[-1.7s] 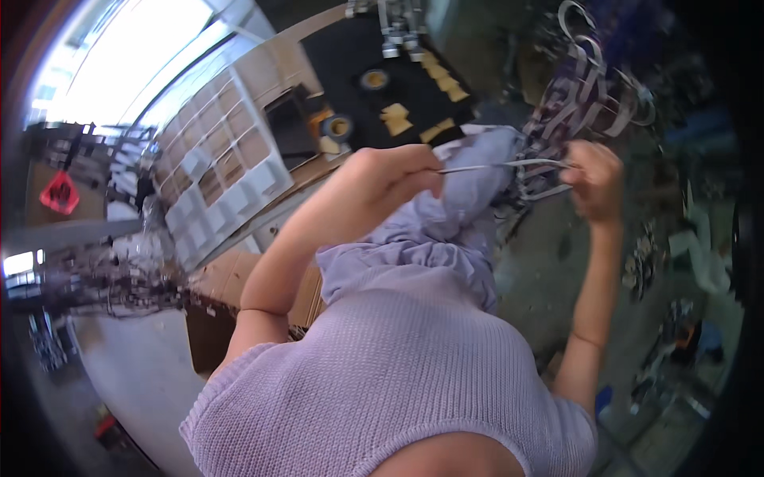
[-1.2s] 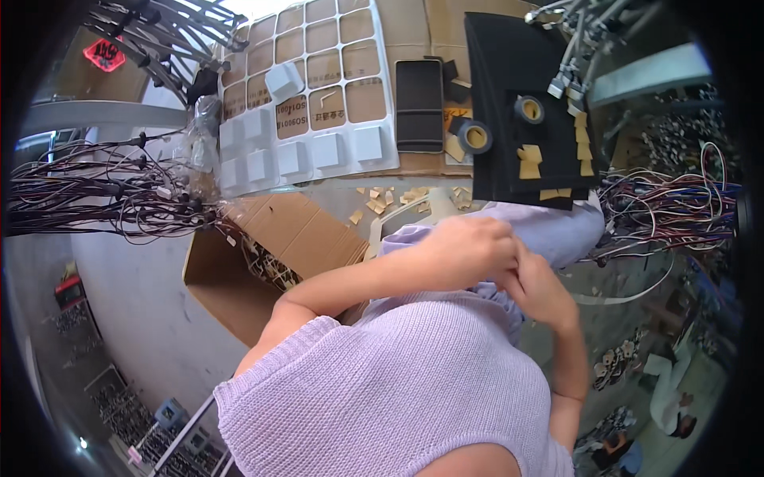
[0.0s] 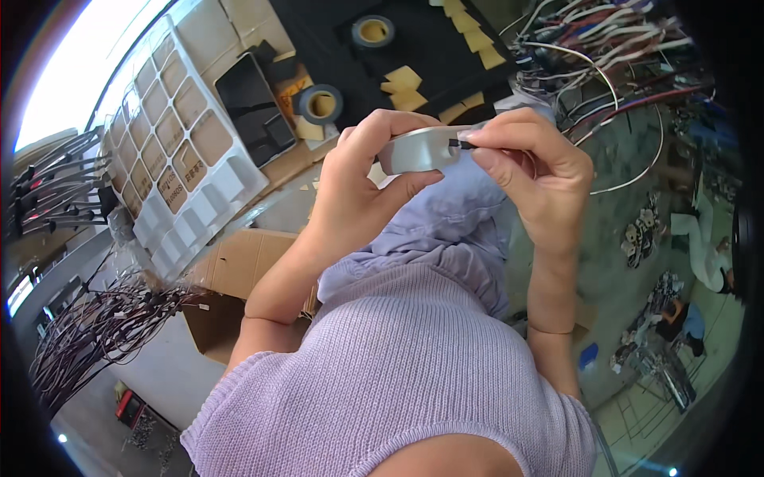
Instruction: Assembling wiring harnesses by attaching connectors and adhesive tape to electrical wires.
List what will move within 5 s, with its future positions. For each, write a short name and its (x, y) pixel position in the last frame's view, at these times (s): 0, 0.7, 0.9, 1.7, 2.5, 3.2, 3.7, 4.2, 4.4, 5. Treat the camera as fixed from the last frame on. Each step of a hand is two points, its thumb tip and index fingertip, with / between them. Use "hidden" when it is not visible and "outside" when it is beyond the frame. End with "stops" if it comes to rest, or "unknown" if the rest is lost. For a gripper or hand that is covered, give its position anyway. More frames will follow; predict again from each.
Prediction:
white plastic housing with tan rim: (420, 150) (467, 169) (470, 173) (485, 220) (465, 157) (470, 208) (464, 205) (468, 206) (465, 199) hidden
dark tape roll: (372, 32) (372, 32) (372, 32) (372, 32) (372, 32) (372, 32) (334, 135) (206, 32) (217, 38) (217, 38)
dark tape roll: (321, 105) (321, 105) (321, 105) (321, 105) (321, 105) (321, 105) (321, 105) (212, 36) (224, 43) (224, 43)
wire harness with red and white leads: (621, 182) (623, 196) (613, 209) (580, 180) (537, 177) (440, 187) (533, 153) (458, 196) (450, 181) (451, 177)
left hand: (441, 180)/(429, 130) (478, 200)/(480, 154) (463, 198)/(476, 163) (481, 257)/(473, 230) (435, 158)/(437, 157) (416, 197)/(415, 195) (427, 250)/(428, 241) (422, 237)/(445, 225) (402, 205)/(427, 195) (438, 182)/(442, 162)
right hand: (477, 155)/(481, 136) (519, 179)/(521, 171) (506, 182)/(510, 176) (473, 248)/(474, 180) outside (447, 37)/(473, 33) (364, 146)/(336, 106) (226, 51)/(217, 22) (226, 58)/(218, 8) (465, 174)/(463, 174)

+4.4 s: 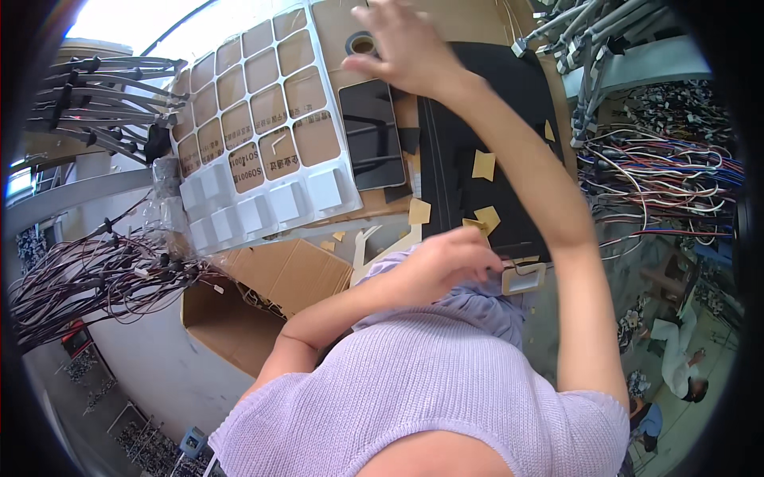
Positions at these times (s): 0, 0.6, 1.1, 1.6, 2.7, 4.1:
wire harness with red and white leads: (516, 261) (516, 258) (532, 275) (533, 266) (544, 269) (504, 212)
left hand: (471, 267)/(497, 267) (506, 259)/(514, 244) (521, 276)/(525, 261) (520, 271)/(525, 250) (513, 254)/(549, 263) (456, 190)/(461, 187)
right hand: (357, 68)/(367, 14) (527, 259)/(525, 258) (539, 276)/(539, 277) (543, 272)/(543, 271) (569, 277)/(571, 271) (459, 123)/(460, 114)

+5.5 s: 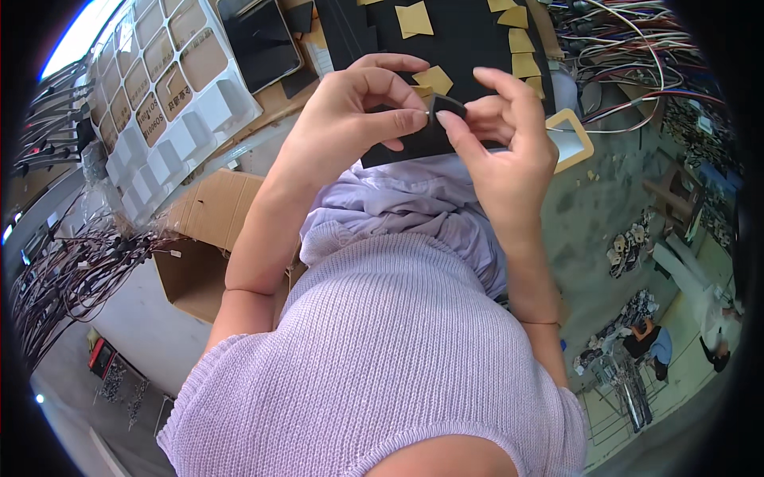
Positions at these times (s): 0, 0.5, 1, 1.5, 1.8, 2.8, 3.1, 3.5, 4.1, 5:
white plastic housing with tan rim: (566, 141) (576, 152) (571, 158) (467, 194) (412, 242) (449, 294) (442, 297) (447, 261) (494, 94) (416, 205)
wire harness with red and white leads: (603, 129) (425, 129) (554, 166) (369, 213) (568, 192) (563, 210) (556, 213) (578, 191) (576, 64) (553, 212)
black adhesive foam piece: (445, 110) (458, 133) (441, 145) (252, 257) hidden hidden hidden hidden hidden hidden
left hand: (426, 117)/(423, 117) (459, 158)/(454, 113) (414, 140)/(433, 114) (451, 213)/(477, 178) (386, 270)/(441, 237) (450, 310)/(468, 280) (444, 317)/(463, 285) (463, 274)/(482, 222) (503, 68)/(513, 53) (410, 234)/(444, 194)
right hand: (446, 119)/(474, 82) (465, 123)/(483, 118) (454, 154)/(462, 141) (476, 193)/(505, 147) (621, 179)/(624, 194) (490, 277)/(501, 274) (489, 273)/(494, 272) (497, 232)/(506, 222) (523, 186)/(581, 196) (651, 237)/(646, 223)

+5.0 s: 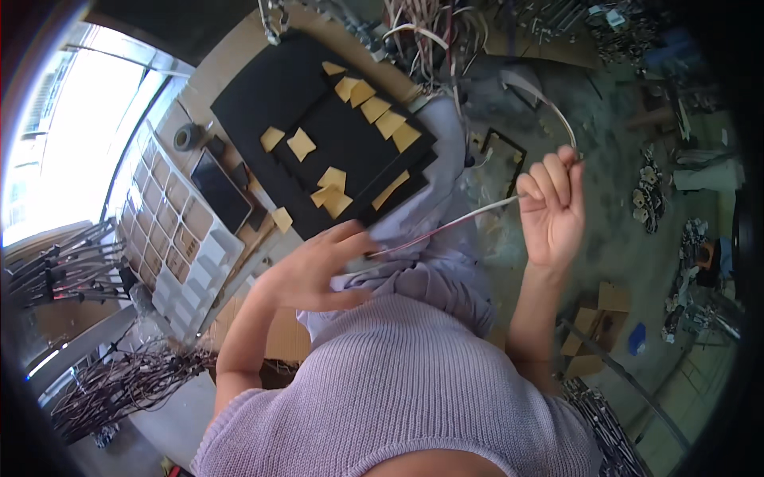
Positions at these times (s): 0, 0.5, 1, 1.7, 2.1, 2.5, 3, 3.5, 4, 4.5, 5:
white plastic housing with tan rim: (358, 272) (373, 283) hidden hidden hidden hidden hidden hidden hidden hidden hidden
white plastic housing with tan rim: (215, 248) (215, 248) (215, 248) (215, 248) (215, 248) (228, 244) (183, 280) (297, 238) (344, 247) (370, 281) (431, 220)
wire harness with red and white leads: (460, 219) (418, 246) (427, 50) hidden hidden hidden hidden hidden hidden hidden hidden
wire harness with blue, red and white leads: hidden hidden hidden (455, 222) (371, 190) (346, 190) (340, 186) (407, 145) (451, 151) (497, 120) (508, 129)
left hand: (362, 294)/(378, 254) (335, 286)/(349, 285) (111, 352)/(86, 345) (324, 287)/(328, 290) (274, 262)/(265, 249) (251, 246)/(215, 233) (166, 300)/(168, 262) (283, 258)/(292, 219) (364, 291)/(347, 230) (371, 275)/(357, 253) (355, 230)/(356, 222)
right hand: (587, 166)/(563, 159) (437, 256)/(448, 244) (448, 97)/(447, 77) (684, 136)/(686, 134) (343, 280)/(340, 271) (285, 253)/(286, 250) (268, 256)/(260, 251) (349, 230)/(331, 220) (403, 233)/(377, 208) (409, 263)/(407, 246) (426, 248)/(416, 178)

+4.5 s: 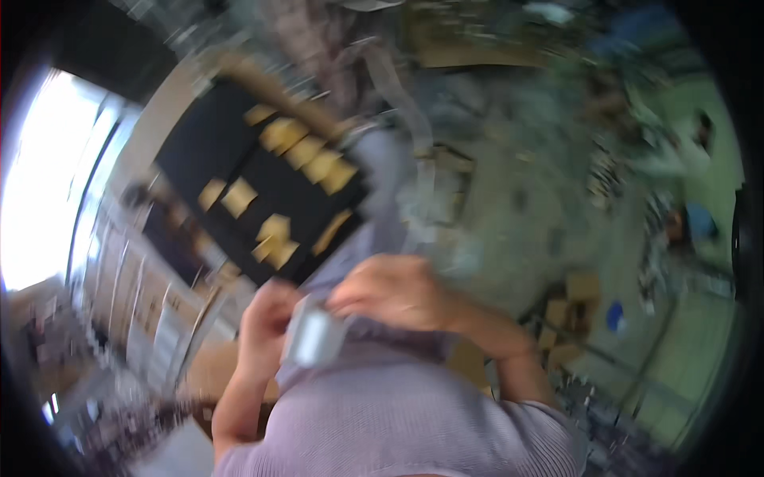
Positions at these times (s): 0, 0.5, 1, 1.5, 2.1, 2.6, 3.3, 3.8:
white plastic housing with tan rim: (314, 334) (366, 269) (378, 239) (394, 203) (386, 270) (395, 266) (405, 261) (369, 242)
wire harness with blue, red and white leads: (420, 155) (434, 161) (368, 238) (370, 236) (351, 266) (354, 248) (354, 253) (360, 261)
left hand: (315, 327)/(299, 307) (293, 288)/(291, 282) (346, 248)/(343, 233) (344, 245)/(349, 226) (259, 226)/(384, 223) (320, 251)/(374, 228) (309, 259)/(364, 239) (351, 276)/(348, 262)
right hand: (347, 314)/(341, 301) (364, 295)/(342, 231) (383, 243)/(387, 238) (389, 235)/(393, 235) (372, 262)/(375, 259) (379, 245)/(377, 239) (393, 237)/(392, 229) (367, 262)/(370, 261)

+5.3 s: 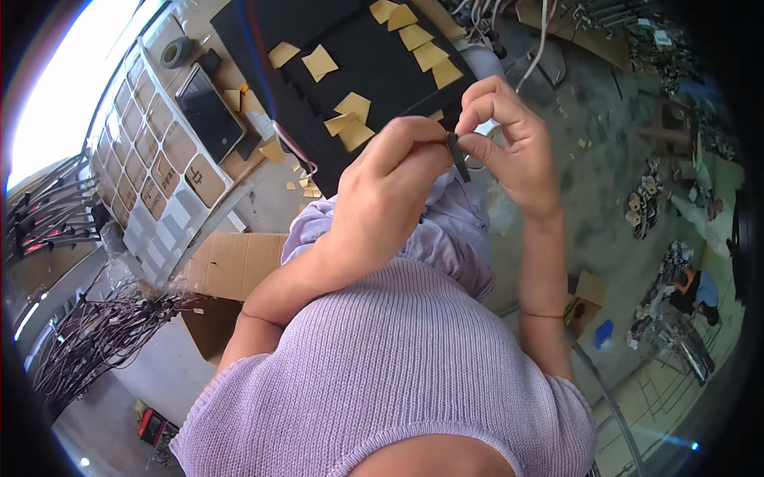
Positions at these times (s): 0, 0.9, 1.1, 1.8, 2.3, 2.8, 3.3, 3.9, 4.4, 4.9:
white plastic housing with tan rim: (487, 129) (531, 137) (542, 138) hidden hidden (402, 236) (420, 280) (417, 290) (412, 285) (416, 282)
wire harness with blue, red and white leads: (475, 165) (541, 102) (549, 102) (476, 163) (432, 233) (442, 200) (503, 182) (511, 198) (444, 279) (512, 190)
black adhesive foam piece: (457, 156) (524, 179) (521, 173) (495, 172) (469, 217) (345, 249) hidden hidden hidden hidden
left hand: (430, 171)/(441, 160) (503, 176)/(502, 181) (503, 176)/(503, 181) (489, 190)/(498, 160) (430, 131)/(471, 119) (426, 254)/(440, 227) (422, 296)/(447, 254) (420, 306)/(437, 274) (419, 295)/(427, 257) (429, 288)/(434, 230)
right hand: (453, 146)/(464, 134) (533, 183)/(548, 173) (525, 177)/(544, 172) (501, 179)/(514, 156) (470, 224)/(467, 200) (469, 185)/(489, 174) (450, 260)/(450, 250) (462, 266)/(464, 261) (465, 277)/(467, 277) (447, 268)/(441, 249)

